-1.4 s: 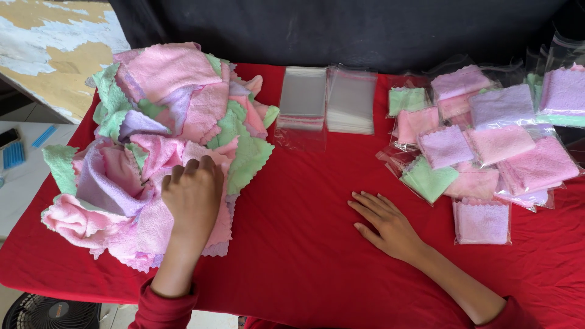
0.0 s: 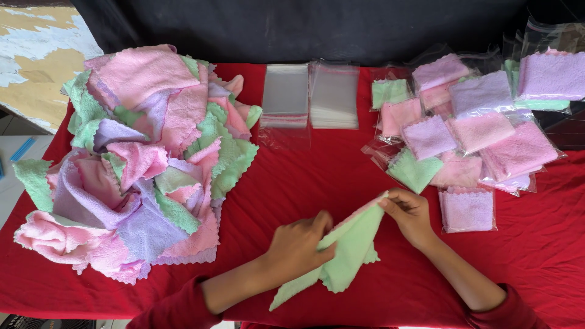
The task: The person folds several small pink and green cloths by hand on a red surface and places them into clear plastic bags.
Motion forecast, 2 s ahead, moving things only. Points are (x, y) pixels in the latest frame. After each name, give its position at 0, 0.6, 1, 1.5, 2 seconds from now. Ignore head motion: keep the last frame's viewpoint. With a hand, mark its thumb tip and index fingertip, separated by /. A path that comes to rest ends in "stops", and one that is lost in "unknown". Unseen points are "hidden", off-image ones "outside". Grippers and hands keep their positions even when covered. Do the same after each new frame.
green cloth with pink reverse side: (346, 249) (332, 294) (325, 253) (330, 211) (330, 210)
left hand: (334, 243)/(325, 232) (241, 302)/(243, 289) (261, 219)/(266, 213) (319, 210)/(319, 183) (277, 203)/(255, 195)
right hand: (380, 201)/(379, 203) (444, 298)/(441, 286) (400, 219)/(404, 230) (352, 204)/(352, 183) (376, 204)/(384, 181)

